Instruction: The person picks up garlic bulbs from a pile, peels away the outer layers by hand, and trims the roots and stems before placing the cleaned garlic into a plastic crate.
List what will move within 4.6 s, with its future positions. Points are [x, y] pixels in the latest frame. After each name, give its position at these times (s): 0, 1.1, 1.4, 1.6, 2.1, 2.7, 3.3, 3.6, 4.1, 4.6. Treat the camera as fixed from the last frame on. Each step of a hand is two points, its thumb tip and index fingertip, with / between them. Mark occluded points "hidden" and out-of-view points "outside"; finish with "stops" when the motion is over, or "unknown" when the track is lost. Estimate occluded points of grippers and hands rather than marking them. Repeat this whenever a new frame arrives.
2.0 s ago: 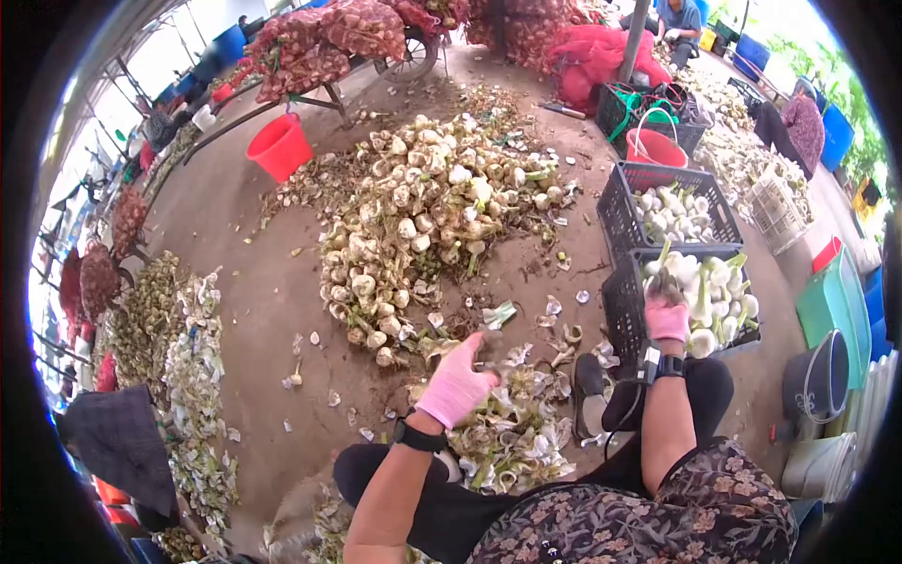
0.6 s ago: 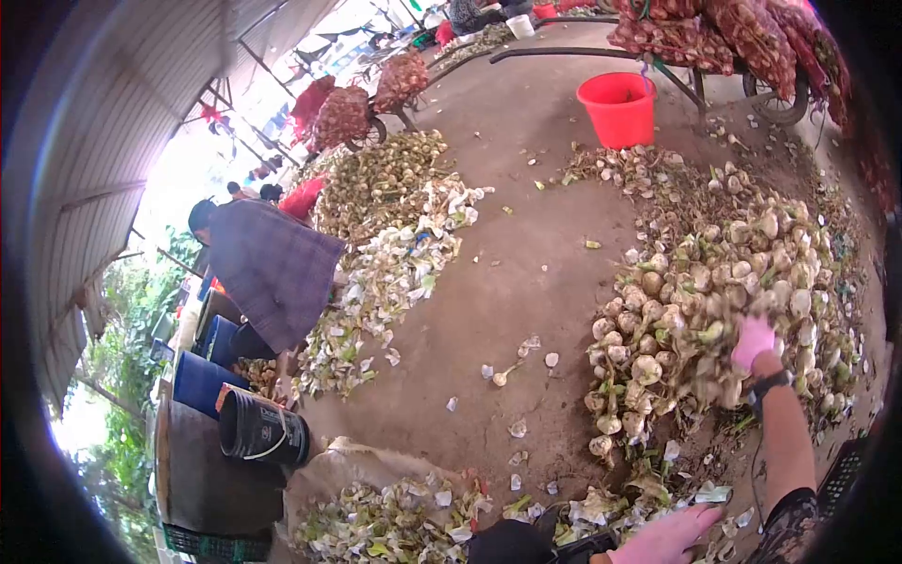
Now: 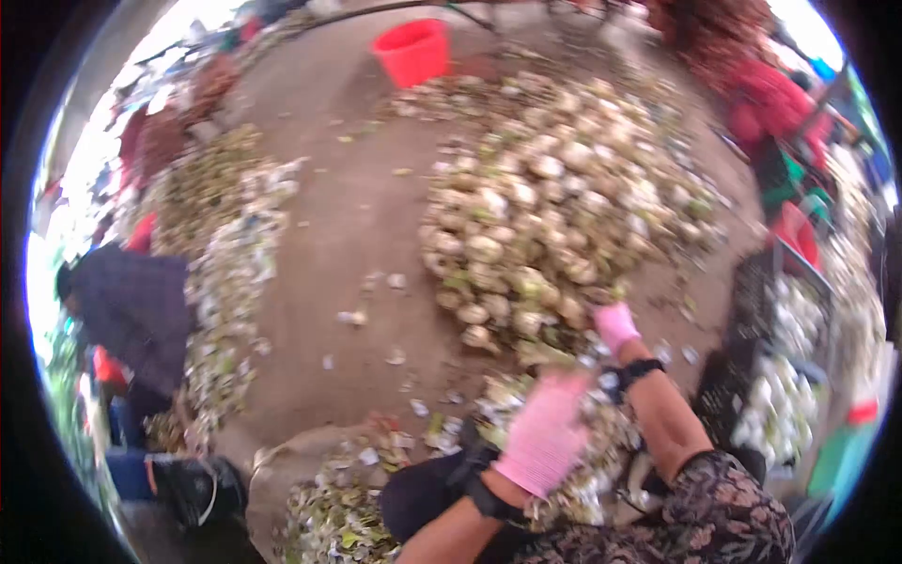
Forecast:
small knife: hidden [655, 400] [671, 397] [659, 401] [669, 424] [656, 433] [675, 441] [665, 454] [656, 406] [668, 405]
garlic bulb with long green stem: [598, 302] [603, 412] [621, 418] [603, 406] [629, 429] [627, 435] [642, 438] stops
left hand: [582, 425]/[587, 375] [580, 393]/[603, 383] [623, 408]/[625, 379] [620, 425]/[605, 378] [634, 462]/[637, 402] [637, 446]/[641, 407] [651, 454]/[646, 410] [648, 450]/[642, 415] [654, 473]/[648, 393] [641, 454]/[652, 389]
right hand: [590, 313]/[589, 305] [632, 399]/[636, 373] [658, 403]/[662, 374] [652, 406]/[649, 378] [660, 423]/[664, 384] [651, 424]/[664, 409] [670, 440]/[667, 415] [671, 445]/[668, 429] [655, 412]/[649, 390] [661, 402]/[654, 396]

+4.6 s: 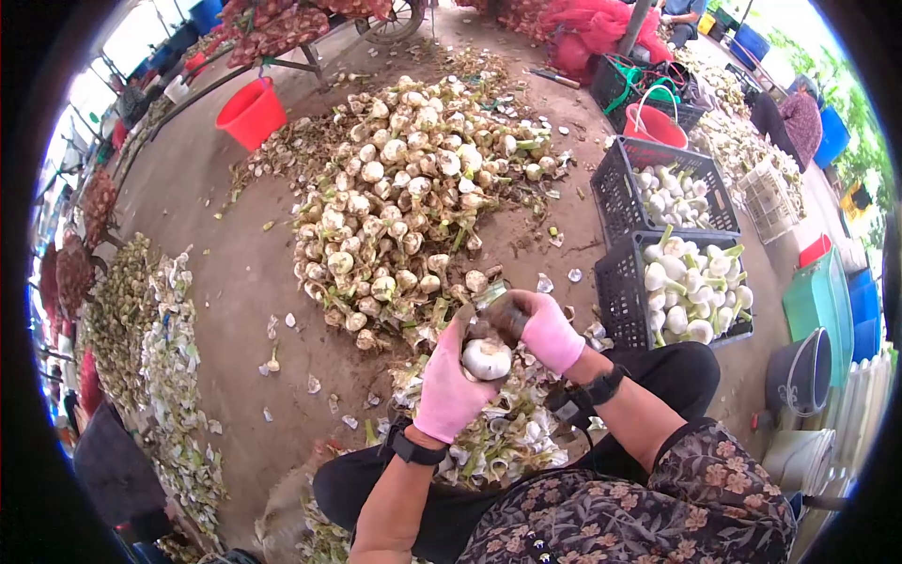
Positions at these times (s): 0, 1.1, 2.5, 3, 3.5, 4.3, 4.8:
small knife: [507, 319] hidden [455, 329] [475, 323] [513, 322] [530, 331] [518, 340]
garlic bulb with long green stem: [486, 358] [672, 255] hidden hidden hidden hidden hidden
large garlic bulb with green stem: [475, 281] [475, 281] [455, 324] [452, 324] [450, 324] [477, 336] [477, 341]
left hand: [500, 372]/[468, 308] [495, 348]/[481, 305] [464, 360]/[427, 317] [462, 359]/[421, 312] [404, 319]/[449, 311] [494, 377]/[472, 322] [478, 367]/[477, 327]
right hand: [497, 318]/[489, 316] [683, 250]/[680, 238] [437, 318]/[436, 295] [481, 330]/[445, 304] [505, 327]/[483, 301] [516, 336]/[502, 291] [521, 339]/[501, 322]

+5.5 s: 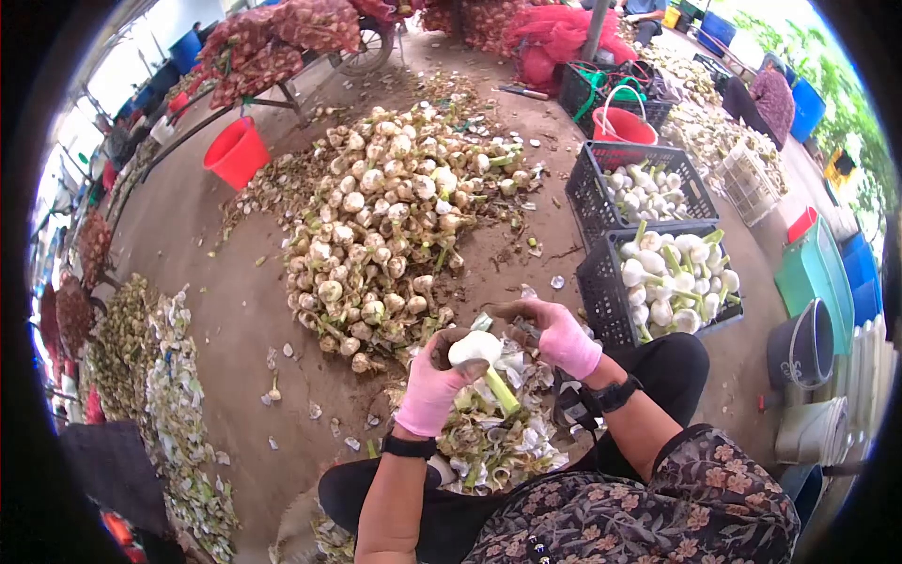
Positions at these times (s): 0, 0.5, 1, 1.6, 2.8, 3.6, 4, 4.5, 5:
small knife: [523, 331] hidden hidden hidden [478, 341] [498, 336] [502, 335] [507, 334] [492, 337]
large garlic bulb with green stem: [475, 352] [676, 255] hidden hidden hidden hidden hidden hidden hidden
round garlic bulb with stem: hidden hidden hidden [443, 309] [446, 356] [446, 345] [464, 346] [465, 344] [450, 338]
left hand: [485, 365]/[472, 332] [504, 353]/[497, 321] [515, 367]/[505, 338] [454, 371]/[445, 346] [461, 371]/[429, 338] [469, 356]/[444, 324] [475, 371]/[452, 326] [477, 364]/[451, 328] [470, 356]/[436, 323]
right hand: [519, 341]/[498, 319] [663, 266]/[670, 251] [511, 298]/[496, 287] [449, 312]/[445, 300] [468, 345]/[447, 324] [496, 338]/[478, 321] [513, 308]/[500, 288] [506, 332]/[495, 321] [485, 341]/[480, 327]

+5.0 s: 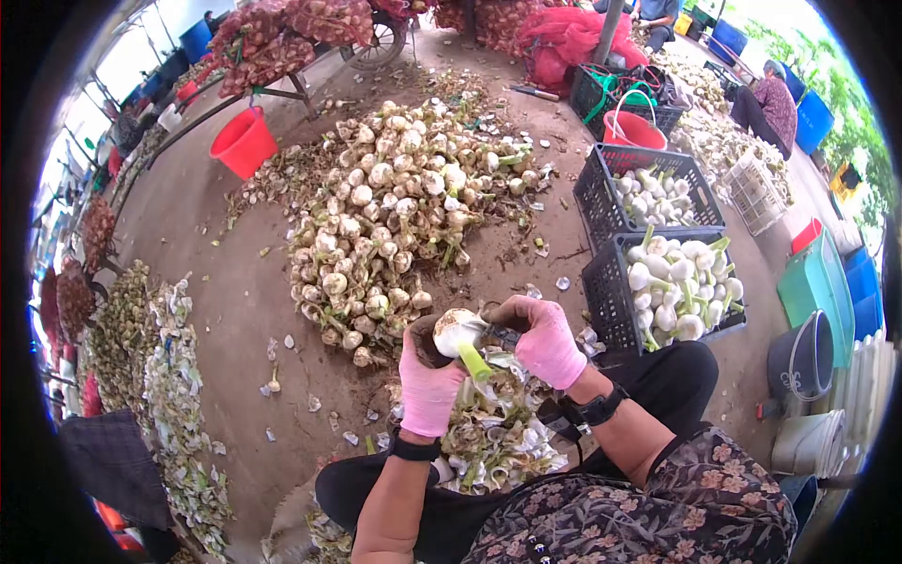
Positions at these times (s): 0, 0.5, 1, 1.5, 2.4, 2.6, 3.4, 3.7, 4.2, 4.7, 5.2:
small knife: [500, 334] [522, 325] [507, 351] hidden hidden hidden hidden [440, 355] [481, 357] [457, 342] [484, 330]
round garlic bulb with stem: [458, 334] [479, 349] [474, 353] [490, 359] [719, 271] [712, 260] hidden hidden hidden hidden hidden
garlic bulb with straight stem: [421, 299] [421, 299] [421, 299] [421, 299] [421, 299] [422, 305] [426, 332] [426, 344] [448, 334] [441, 352] [441, 340]
left hand: [478, 353]/[444, 318] [492, 374]/[472, 327] [479, 363]/[477, 331] [484, 371]/[472, 316] [516, 334]/[533, 314] [465, 294]/[462, 270] [374, 339]/[367, 322] [407, 352]/[387, 332] [460, 354]/[437, 321] [461, 366]/[419, 336] [446, 350]/[436, 325]
right hand: [493, 338]/[488, 323] [521, 325]/[498, 300] [518, 348]/[498, 333] [533, 328]/[516, 323] [700, 278]/[701, 264] [705, 258]/[720, 252] [433, 335]/[424, 323] [433, 352]/[427, 330] [472, 356]/[451, 314] [433, 341]/[433, 312] [481, 333]/[457, 309]

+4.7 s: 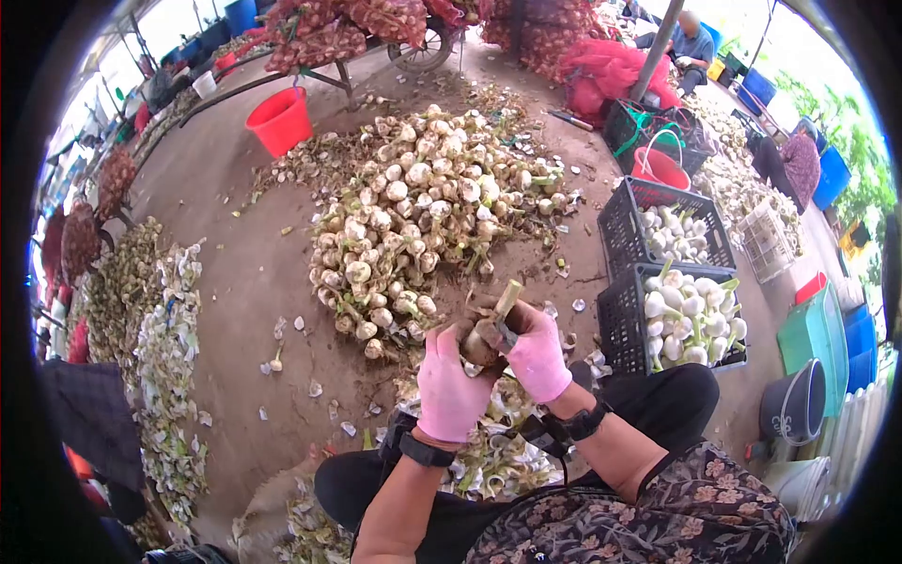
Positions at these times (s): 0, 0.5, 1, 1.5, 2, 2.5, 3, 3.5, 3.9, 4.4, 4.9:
small knife: [500, 334] [524, 328] [533, 323] [535, 328] [537, 332] [537, 355] [549, 342] [534, 352] [522, 359] hidden hidden
garlic bulb with straight stem: [481, 344] [481, 332] [481, 329] [502, 347] [501, 341] [504, 354] [511, 343] [521, 356] [519, 346] [733, 285] hidden
left hand: [498, 359]/[465, 324] [490, 340]/[480, 317] [484, 327]/[468, 314] [514, 366]/[498, 325] [511, 359]/[499, 325] [505, 357]/[511, 331] [519, 350]/[506, 312] [527, 372]/[514, 318] [517, 363]/[507, 309] [514, 358]/[524, 325] [409, 290]/[400, 271]
right hand: [481, 330]/[479, 304] [520, 330]/[502, 304] [518, 320]/[511, 303] [533, 311]/[519, 292] [523, 339]/[511, 324] [535, 344]/[529, 335] [554, 340]/[534, 324] [552, 318]/[552, 310] [522, 353]/[513, 322] [724, 282]/[727, 270] [575, 295]/[564, 287]

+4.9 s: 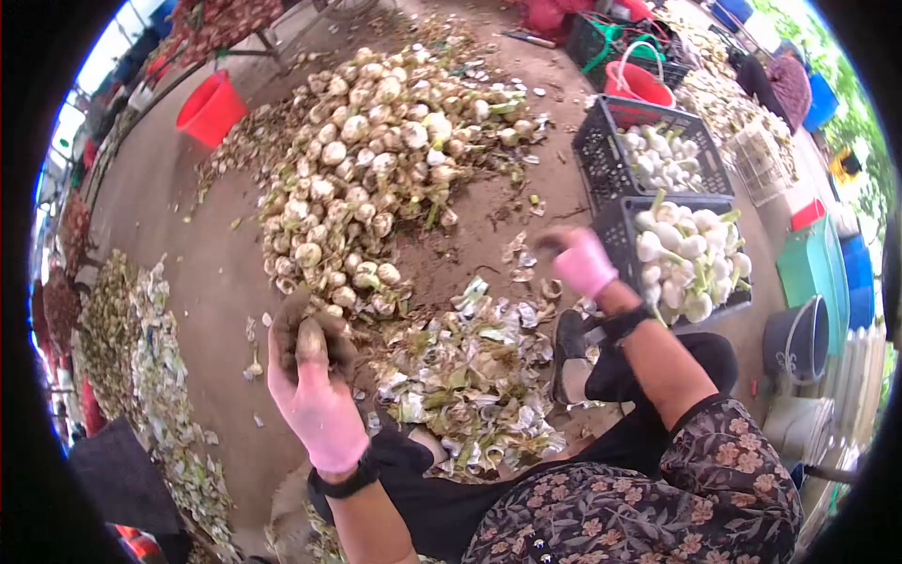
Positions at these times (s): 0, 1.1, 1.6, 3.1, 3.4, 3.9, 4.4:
small knife: hidden [480, 342] [456, 351] [478, 319] [491, 316] [484, 318] hidden
small garlic bulb with thin stem: hidden [452, 344] [432, 363] [452, 339] [456, 326] [440, 327] [456, 344]
left hand: [311, 325]/[301, 296] [452, 369]/[437, 331] [435, 385]/[416, 356] [462, 350]/[447, 316] [452, 335]/[458, 312] [433, 334]/[431, 306] [449, 350]/[450, 324]
right hand: [551, 251]/[536, 243] [457, 346]/[447, 319] [433, 341]/[425, 336] [466, 332]/[465, 315] [469, 321]/[475, 304] [493, 322]/[475, 304] [511, 277]/[501, 259]

